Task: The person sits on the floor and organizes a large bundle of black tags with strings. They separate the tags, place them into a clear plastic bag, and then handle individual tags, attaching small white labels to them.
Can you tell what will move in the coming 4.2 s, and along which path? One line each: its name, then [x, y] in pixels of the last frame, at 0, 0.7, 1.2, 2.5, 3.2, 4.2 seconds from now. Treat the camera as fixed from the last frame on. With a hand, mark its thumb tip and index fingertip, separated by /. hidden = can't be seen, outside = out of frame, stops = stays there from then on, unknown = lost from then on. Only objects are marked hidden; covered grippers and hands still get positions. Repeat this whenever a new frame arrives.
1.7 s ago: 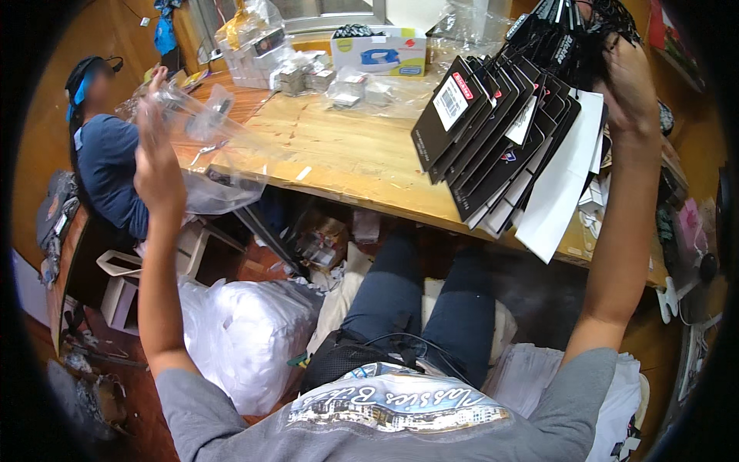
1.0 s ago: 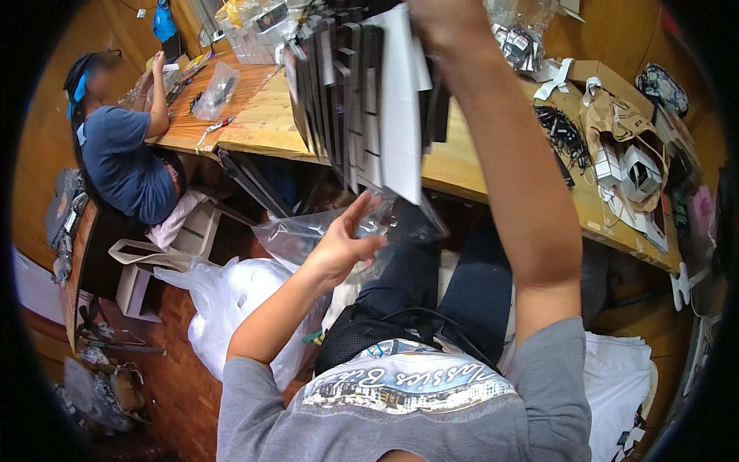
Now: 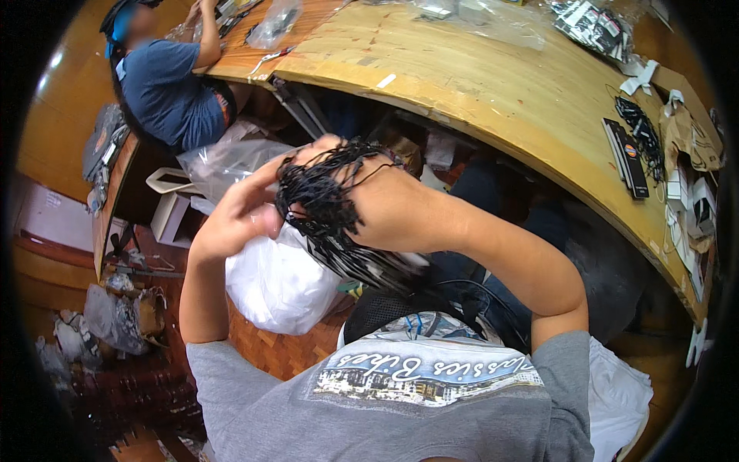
bundle of black tags with strings: [341, 219] [633, 103] hidden [516, 102] [551, 126] [547, 93]
large clear plastic bag: [231, 167] [385, 61] [405, 8] [442, 99] [458, 77] [484, 60]
left hand: [290, 228]/[300, 162] outside outside [429, 79]/[433, 76] [445, 49]/[464, 52] [471, 5]/outside

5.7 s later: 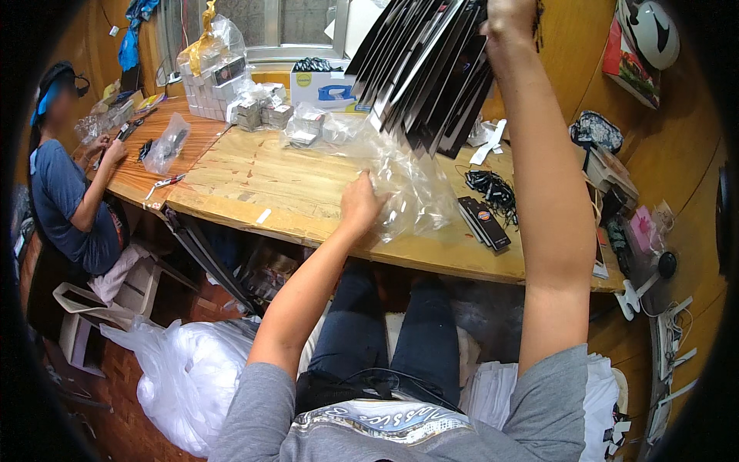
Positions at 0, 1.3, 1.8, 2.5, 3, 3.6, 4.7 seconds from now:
bundle of black tags with strings: [427, 64] [502, 117] [522, 123] [339, 79] [406, 186] [412, 179] [408, 197]
large clear plastic bag: [410, 191] [433, 234] [266, 155] [375, 225] [336, 233] [338, 234] [327, 229]
left hand: [387, 196]/[366, 168] [382, 219]/[382, 213] [338, 212]/[360, 182] [349, 181]/[356, 168] [326, 193]/[324, 166] [327, 189]/[342, 181] [354, 167]/[384, 139]
right hand: outside [552, 51]/[543, 49] [573, 61]/[566, 51] [438, 5]/[427, 3] [464, 137]/[452, 127] [445, 97]/[415, 113] [409, 103]/[393, 121]

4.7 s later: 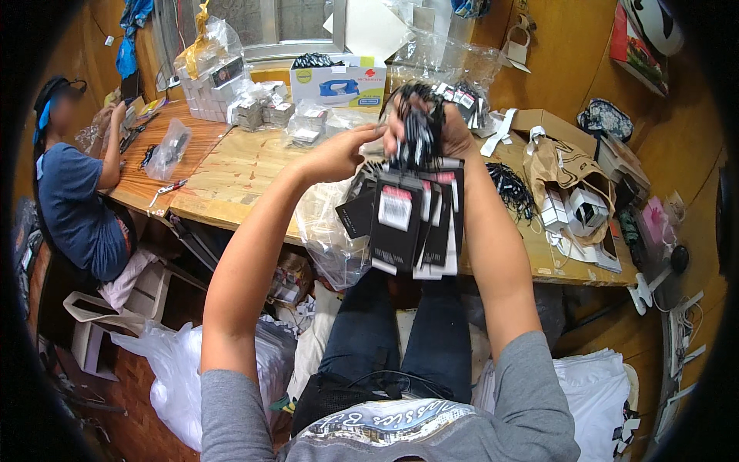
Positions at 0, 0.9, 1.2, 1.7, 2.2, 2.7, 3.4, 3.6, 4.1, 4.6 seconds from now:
bundle of black tags with strings: [416, 196] [391, 154] [391, 157] [417, 164] [408, 154] [380, 92] [320, 119] [336, 126] [343, 140] [330, 127]
large clear plastic bag: [333, 231] [322, 206] [326, 213] [345, 213] [345, 191] [325, 156] [316, 195] [342, 185] [347, 194] [326, 186]
left hand: [359, 165]/[389, 135] [340, 122]/[361, 92] [406, 117]/[385, 110] [406, 94]/[391, 82] [384, 63]/[387, 74] [353, 14]/[351, 11] [268, 70]/[279, 59] [288, 71]/[296, 67] [298, 53]/[301, 68] [257, 71]/[285, 62]
right hand: [413, 96]/[397, 116] [385, 69]/[379, 76] [384, 74]/[371, 64] [392, 69]/[383, 68] [501, 127]/[498, 110] [408, 151]/[394, 147] [413, 137]/[420, 115] [446, 113]/[424, 90] [460, 157]/[410, 138] [394, 160]/[380, 138]

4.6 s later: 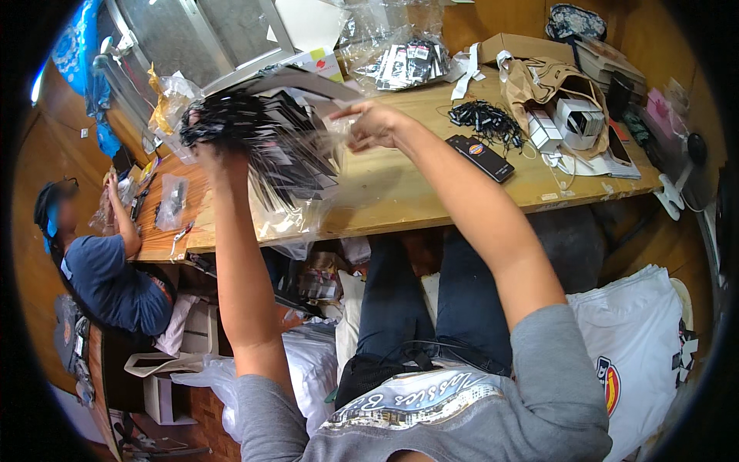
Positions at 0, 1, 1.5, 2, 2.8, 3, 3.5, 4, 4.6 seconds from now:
bundle of black tags with strings: [277, 133] [332, 135] [366, 155] [375, 154] [397, 163] [400, 164] [422, 161] [411, 191] [421, 201]
large clear plastic bag: [294, 185] [346, 122] [357, 142] [361, 146] [401, 170] [406, 171] [423, 166] [418, 191] [419, 197]
left hand: [197, 117]/[215, 99] [250, 82]/[271, 67] [326, 188]/[333, 188] [333, 145]/[342, 109] [386, 238]/[416, 173] [369, 250]/[404, 180] [372, 251]/[409, 179] [368, 217]/[413, 150] [373, 229]/[412, 164]
right hand: [351, 138]/[332, 122] outside [340, 70]/[299, 67] [372, 227]/[357, 214] [404, 210]/[400, 167] [401, 196]/[389, 180] [404, 206]/[378, 184] [438, 195]/[437, 173] [455, 219]/[459, 181]

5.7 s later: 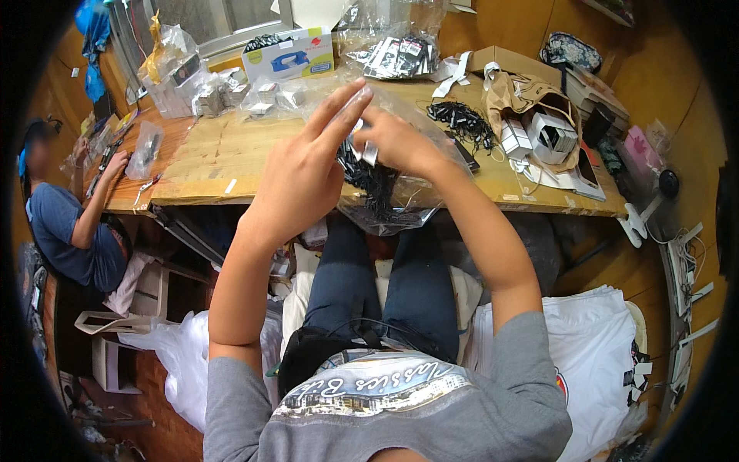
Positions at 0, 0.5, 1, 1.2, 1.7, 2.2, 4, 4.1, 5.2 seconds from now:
bundle of black tags with strings: [375, 167] [373, 158] [370, 141] [350, 131] [329, 139] [344, 127] [462, 72] stops
large clear plastic bag: [387, 167] [380, 170] [364, 111] [346, 89] [337, 109] [329, 104] [463, 63] stops
clear bag of label stacks: [283, 98] [283, 98] [283, 98] [283, 98] hidden hidden [322, 140] stops
left hand: [316, 160]/[373, 93] [288, 197]/[272, 120] [367, 95]/[360, 81] [309, 43]/[315, 45] [334, 59]/[319, 52] [324, 92]/[326, 91] [338, 193]/[345, 183] [342, 195]/[348, 183] [355, 196]/[352, 159]
right hand: [365, 144]/[348, 139] [466, 201]/[446, 168] [375, 38]/[373, 45] [386, 41]/[389, 2] [345, 71]/[354, 82] [364, 104]/[368, 52] [368, 159]/[361, 152] [373, 160]/[365, 151] [334, 148]/[331, 119]

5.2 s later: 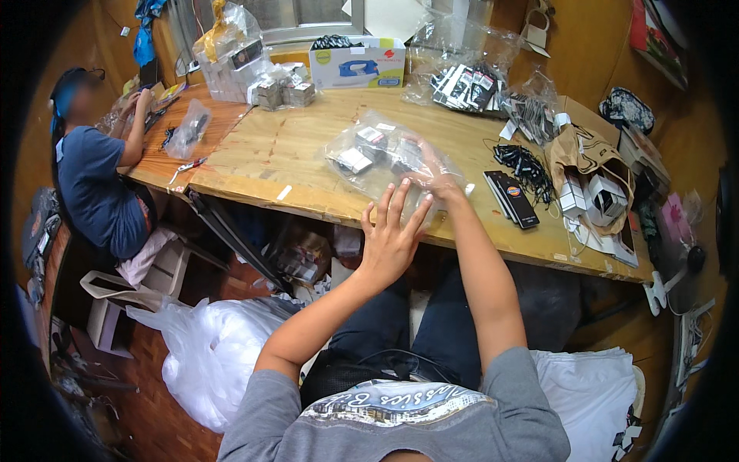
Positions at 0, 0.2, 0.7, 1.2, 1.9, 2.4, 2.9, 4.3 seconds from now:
clear bag of label stacks: [387, 162] [393, 166] [395, 169] [408, 170] [387, 133] stops
small stack of black barcode labels: [406, 157] [407, 157] [369, 157] [430, 178] [461, 187] [448, 187] [446, 194] [419, 180]
left hand: [419, 232]/[427, 196] [425, 237]/[433, 203] [420, 247]/[434, 216] [417, 226]/[420, 158] [420, 163]/[413, 145] [445, 182]/[447, 179] [443, 187]/[445, 183] [420, 173]/[417, 162]
right hand: [401, 174]/[402, 142] [406, 175]/[396, 151] [363, 170]/[348, 152] [428, 188]/[419, 167] [476, 186]/[475, 173] [468, 191]/[463, 190] [460, 202]/[461, 202] [573, 193]/[581, 192]

